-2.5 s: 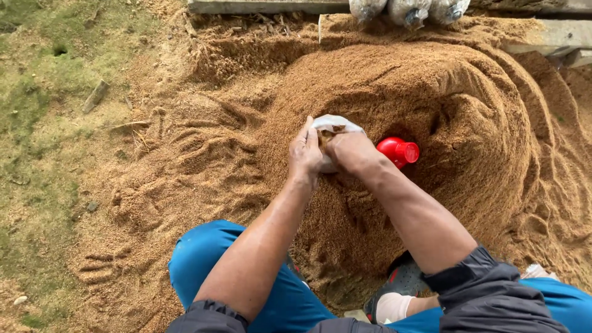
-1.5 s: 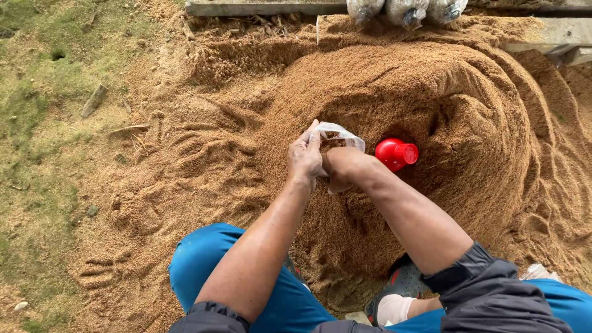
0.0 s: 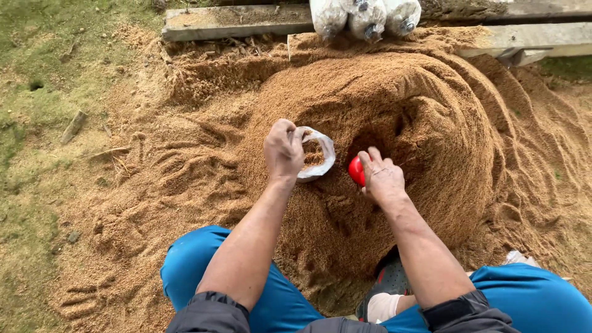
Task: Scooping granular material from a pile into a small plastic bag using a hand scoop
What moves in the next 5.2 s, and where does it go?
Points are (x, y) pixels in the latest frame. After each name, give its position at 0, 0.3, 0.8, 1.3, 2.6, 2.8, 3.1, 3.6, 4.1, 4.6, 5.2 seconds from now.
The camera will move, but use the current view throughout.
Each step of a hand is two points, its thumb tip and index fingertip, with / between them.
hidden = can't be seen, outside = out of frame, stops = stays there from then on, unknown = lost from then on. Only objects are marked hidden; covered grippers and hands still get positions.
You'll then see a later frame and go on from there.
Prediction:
red plastic scoop: (361, 169) (360, 175) (350, 194) (346, 197) (354, 189) (358, 180) (361, 156) (325, 137) (355, 131) (327, 141) (327, 141)
left hand: (300, 127)/(297, 132) (294, 142)/(268, 147) (299, 155)/(284, 156) (299, 154)/(285, 157) (296, 150)/(297, 149) (299, 148)/(297, 145) (301, 143)/(300, 144) (302, 140)/(301, 142) (296, 146)/(294, 143) (295, 146)/(292, 143) (290, 147)/(289, 144)
right hand: (367, 193)/(364, 158) (356, 195)/(362, 159) (346, 214)/(358, 187) (342, 216)/(353, 192) (365, 193)/(365, 196) (369, 183)/(371, 185) (377, 158)/(382, 154) (332, 151)/(355, 133) (361, 144)/(378, 129) (318, 148)/(322, 140) (311, 168)/(308, 164)

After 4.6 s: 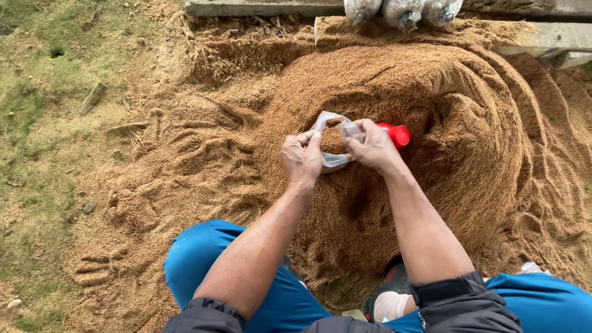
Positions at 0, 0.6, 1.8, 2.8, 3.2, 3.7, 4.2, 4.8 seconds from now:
left hand: (319, 136)/(316, 132) (313, 136)/(312, 133) (306, 135)/(310, 136) (309, 139)/(302, 136) (308, 133)/(313, 134) (310, 129)/(319, 138) (300, 141)/(306, 143) (304, 143)/(303, 143)
right hand: (341, 140)/(345, 131) (331, 160)/(328, 155) (331, 156)/(330, 154) (332, 128)/(326, 138) (338, 125)/(336, 118) (333, 114)/(329, 112) (328, 112)/(333, 113) (337, 123)/(343, 125)

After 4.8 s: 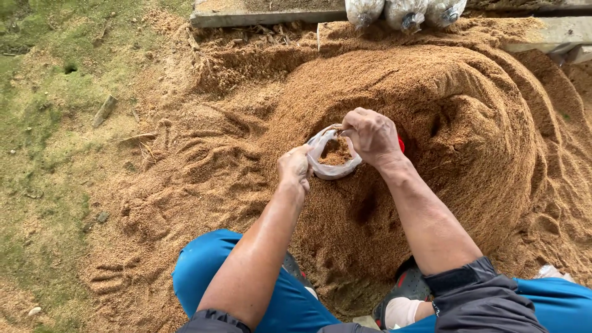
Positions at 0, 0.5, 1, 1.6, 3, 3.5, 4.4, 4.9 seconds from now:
red plastic scoop: (397, 146) (397, 146) (397, 146) (397, 146) (382, 157) (376, 176) (361, 195) (363, 193)
left hand: (309, 151)/(308, 151) (304, 136)/(304, 146) (320, 144)/(322, 151) (319, 151)/(330, 130) (319, 155)/(299, 152) (330, 154)/(306, 149) (324, 150)/(304, 148) (320, 150)/(304, 147)
right hand: (341, 130)/(347, 132) (347, 129)/(352, 124) (357, 133)/(357, 128) (332, 150)/(330, 148) (383, 167)/(389, 150) (368, 185)/(384, 145) (360, 204)/(368, 186) (379, 187)/(379, 203)

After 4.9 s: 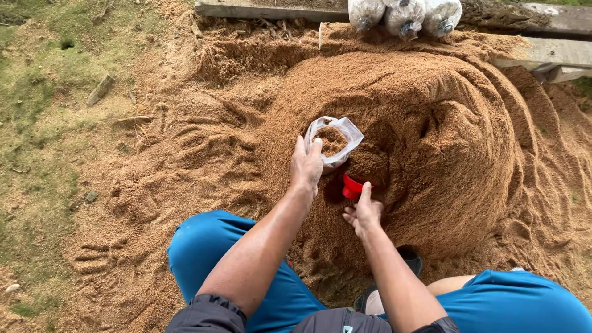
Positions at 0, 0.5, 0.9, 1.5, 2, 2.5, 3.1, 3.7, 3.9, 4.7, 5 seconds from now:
red plastic scoop: (355, 184) (359, 185) (376, 164) (369, 129) (350, 128) (377, 146) (378, 141) stops
left hand: (317, 141)/(301, 138) (309, 136)/(305, 124) (316, 142)/(310, 127) (332, 136)/(325, 115) (315, 134)/(324, 133) (314, 137)/(324, 125) (310, 130)/(311, 138) (315, 133)/(312, 136) (318, 135)/(316, 142) (309, 131)/(310, 140) (315, 134)/(309, 138)
right hand: (370, 183)/(368, 200) (366, 186)/(365, 190) (387, 166)/(388, 166) (375, 136)/(390, 129) (342, 145)/(367, 131) (370, 163)/(382, 145) (350, 154)/(354, 153) (327, 164)/(332, 163) (324, 174)/(331, 144) (330, 165)/(330, 156) (343, 158)/(335, 157)

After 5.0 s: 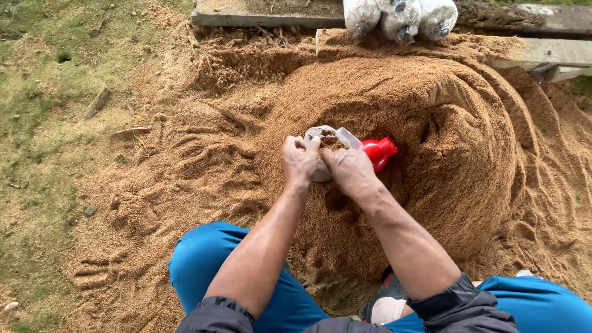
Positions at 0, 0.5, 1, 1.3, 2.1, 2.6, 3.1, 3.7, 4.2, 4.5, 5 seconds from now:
left hand: (312, 141)/(307, 145) (309, 146)/(311, 140) (315, 133)/(302, 126) (311, 143)/(313, 143) (310, 142)/(304, 134) (316, 138)/(317, 141) (322, 140)/(322, 143) (318, 136)/(317, 142) (304, 142)/(312, 135) (299, 133)/(304, 133) (298, 133)/(312, 138)
right hand: (341, 164)/(334, 163) (324, 167)/(318, 155) (338, 159)/(337, 162) (331, 164)/(325, 168) (341, 163)/(340, 165) (341, 143)/(345, 144) (333, 146)/(336, 152) (333, 155)/(343, 140) (350, 134)/(349, 131) (338, 138)/(331, 135) (322, 180)/(312, 146)

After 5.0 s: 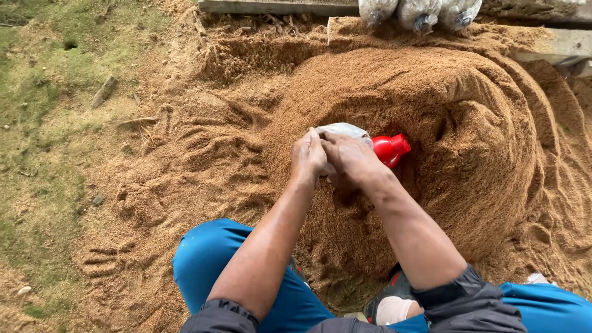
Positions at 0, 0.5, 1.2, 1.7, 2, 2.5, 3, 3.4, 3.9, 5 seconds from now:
red plastic scoop: (390, 149) (390, 149) (388, 150) (398, 162) (387, 185) (390, 163) (390, 140) (369, 143) (380, 160) (381, 158)
left hand: (308, 130)/(323, 135) (310, 128)/(328, 136) (331, 164)/(303, 134) (330, 164)/(303, 133) (330, 162)/(304, 130) (334, 163)/(313, 123) (334, 132)/(322, 120) (333, 133)/(317, 125) (318, 143)/(310, 128) (306, 134)/(319, 134)
right hand: (332, 179)/(322, 144) (327, 169)/(320, 154) (373, 160)/(391, 140) (379, 162)/(411, 154) (384, 172)/(399, 191) (401, 159)/(391, 164) (390, 144)/(412, 134) (347, 159)/(391, 128) (379, 157)/(409, 141) (332, 176)/(333, 170)

